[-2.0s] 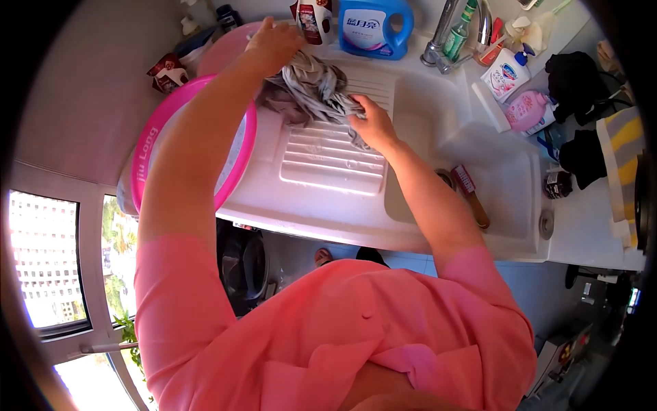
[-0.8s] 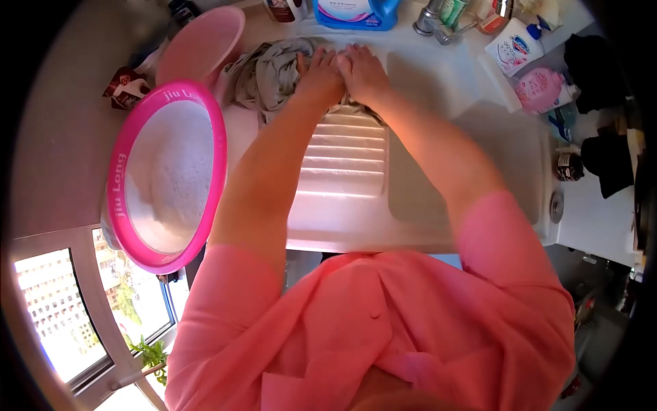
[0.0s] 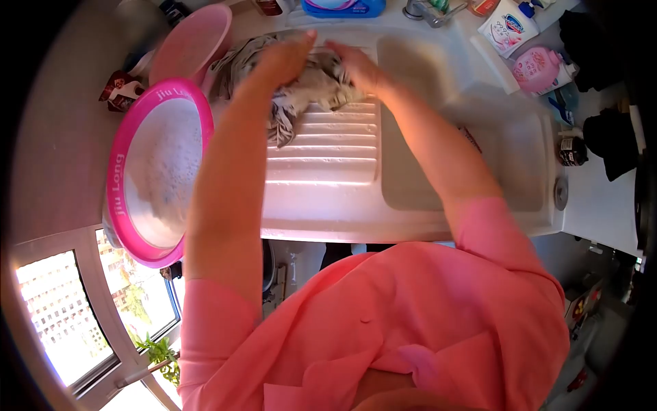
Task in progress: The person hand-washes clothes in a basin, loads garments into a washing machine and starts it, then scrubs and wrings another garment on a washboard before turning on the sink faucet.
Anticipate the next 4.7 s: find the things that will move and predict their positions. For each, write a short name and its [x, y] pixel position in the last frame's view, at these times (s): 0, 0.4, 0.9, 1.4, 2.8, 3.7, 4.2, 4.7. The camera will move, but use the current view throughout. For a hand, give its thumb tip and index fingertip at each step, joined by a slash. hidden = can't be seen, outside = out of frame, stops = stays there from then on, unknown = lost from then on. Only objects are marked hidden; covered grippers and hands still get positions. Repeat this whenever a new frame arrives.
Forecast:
grey wet garment: [287, 82] [275, 78] [273, 72] [273, 82] [269, 84] [335, 85] [275, 153] [283, 119]
left hand: [313, 55]/[295, 53] [331, 91]/[329, 66] [326, 68]/[321, 46] [341, 90]/[335, 61] [318, 75]/[309, 48] [327, 61]/[317, 47] [327, 146]/[320, 126] [323, 95]/[309, 60]
right hand: [340, 57]/[335, 42] [326, 81]/[336, 55] [317, 51]/[321, 37] [317, 79]/[325, 57] [318, 53]/[329, 43] [327, 42]/[331, 31] [334, 138]/[330, 115] [314, 89]/[313, 55]

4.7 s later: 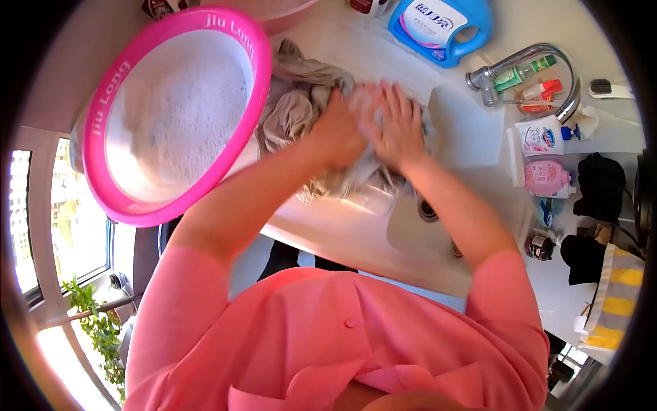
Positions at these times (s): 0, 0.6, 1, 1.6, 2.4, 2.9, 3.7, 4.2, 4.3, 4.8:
grey wet garment: [334, 128] [356, 117] [324, 140] [338, 119] hidden hidden [360, 112] stops
round black washing machine door: [188, 232] [188, 232] [188, 232] [186, 229] [195, 235] [193, 231] [241, 182] [246, 174] stops
left hand: [371, 124]/[375, 86] [386, 93]/[386, 71] [237, 261]/[225, 239] [160, 269]/[164, 269] [176, 271]/[169, 269] [173, 284]/[173, 281] [239, 275]/[232, 261] [165, 296]/[162, 287] stops
right hand: [366, 115]/[379, 84] [395, 90]/[387, 67] [342, 142]/[351, 101] [328, 138]/[333, 111] [240, 217]/[237, 208] [272, 134]/[277, 127] [307, 262]/[309, 257] [356, 249]/[368, 236] [350, 242]/[365, 226] [333, 229]/[354, 223]

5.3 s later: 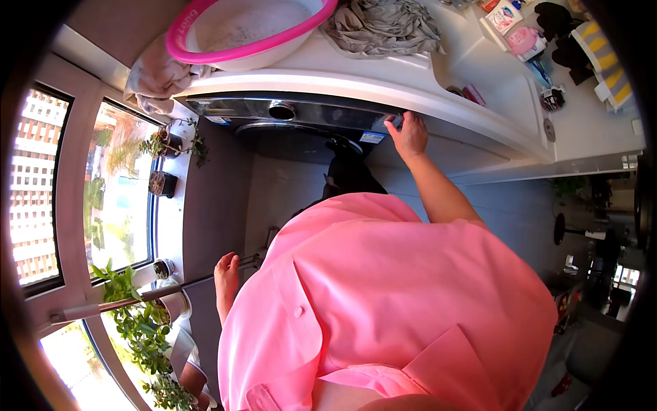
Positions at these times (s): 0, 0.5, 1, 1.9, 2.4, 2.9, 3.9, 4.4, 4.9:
left hand: [235, 258]/[233, 255] [236, 261]/[233, 257] [243, 264]/[239, 260] [112, 288]/[116, 265] [92, 299]/[82, 264] [106, 295]/[90, 262] [259, 156]/[256, 150] [323, 157]/[305, 139] [300, 132]/[273, 127]
right hand: [388, 123]/[403, 116] [386, 124]/[401, 116] [386, 123]/[400, 117] [445, 73]/[447, 73] [443, 77]/[445, 79] [444, 77]/[447, 83] stops

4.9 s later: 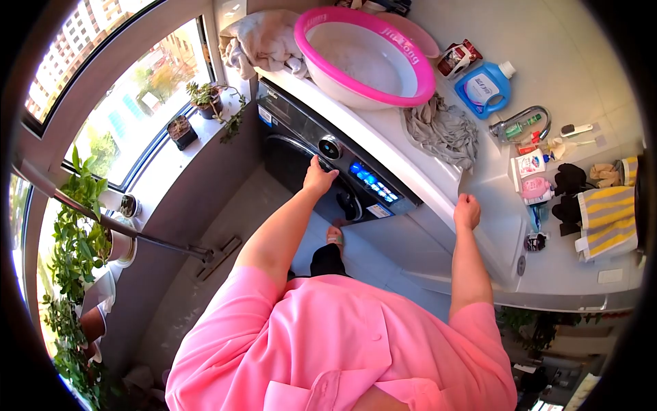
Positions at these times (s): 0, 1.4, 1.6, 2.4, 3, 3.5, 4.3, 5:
grey wet garment: [441, 132] [441, 132] [441, 132] [449, 132] [426, 122] [429, 117] [441, 122] [426, 124]
left hand: [335, 173]/[314, 155] [398, 208]/[382, 225] [397, 208]/[381, 224] [449, 146]/[466, 123] [449, 128]/[451, 117] [452, 127]/[457, 114] [454, 128]/[461, 116] [451, 144]/[461, 132]
right hand: [465, 194]/[464, 200] [466, 196]/[464, 202] [466, 196]/[464, 202] [471, 144]/[488, 141] [455, 126]/[461, 123] [452, 118]/[457, 110] [462, 146]/[464, 139] [457, 138]/[460, 127]

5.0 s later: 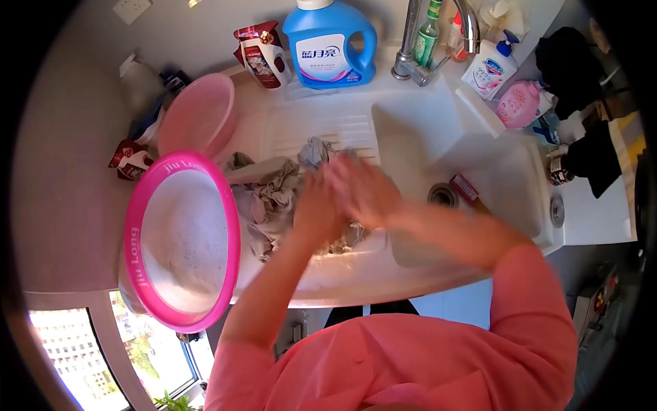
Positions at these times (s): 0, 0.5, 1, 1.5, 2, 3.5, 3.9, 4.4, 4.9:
grey wet garment: [298, 197] [330, 191] [331, 201] [321, 225] [324, 190] [305, 182] [318, 199] [336, 176] [327, 210]
left hand: [344, 195]/[342, 162] [329, 158]/[322, 129] [343, 167]/[335, 159] [322, 223]/[318, 194] [333, 182]/[335, 151] [326, 158]/[315, 136] [315, 238]/[291, 214] [313, 233]/[304, 218] [323, 204]/[311, 183]
right hand: [337, 195]/[331, 164] [324, 138]/[332, 113] [293, 129]/[292, 115] [337, 194]/[344, 186] [328, 154]/[323, 129] [319, 140]/[322, 119] [292, 197]/[301, 176] [329, 82]/[329, 79] [328, 205]/[324, 180]

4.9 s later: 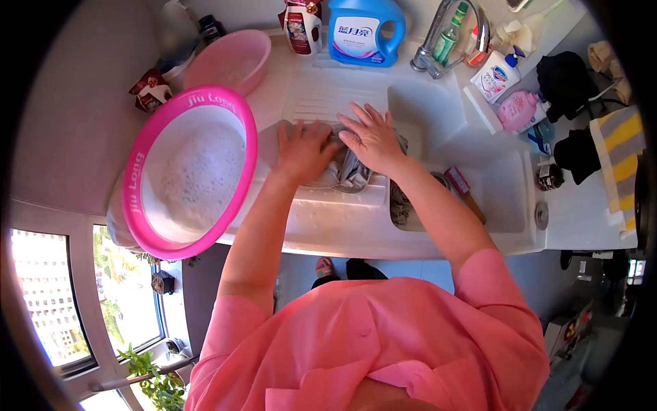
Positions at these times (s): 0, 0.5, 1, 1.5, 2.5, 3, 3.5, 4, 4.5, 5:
grey wet garment: [337, 159] [336, 132] [349, 155] [368, 162] [330, 91] [339, 145] [320, 126] [320, 158] [314, 143] [318, 161]
left hand: [334, 151]/[327, 132] [335, 119]/[335, 98] [341, 139]/[343, 115] [329, 144]/[317, 125] [362, 123]/[278, 51] [364, 149]/[344, 98] [340, 115]/[328, 83] [353, 170]/[346, 145] [337, 133]/[328, 105] [349, 161]/[345, 135]
right hand: [340, 152]/[339, 132] [336, 116]/[338, 96] [334, 136]/[343, 110] [395, 138]/[395, 115] outside [387, 143]/[392, 136] [364, 114]/[355, 114] [358, 164]/[359, 147] [342, 123]/[343, 104] [347, 164]/[353, 132]

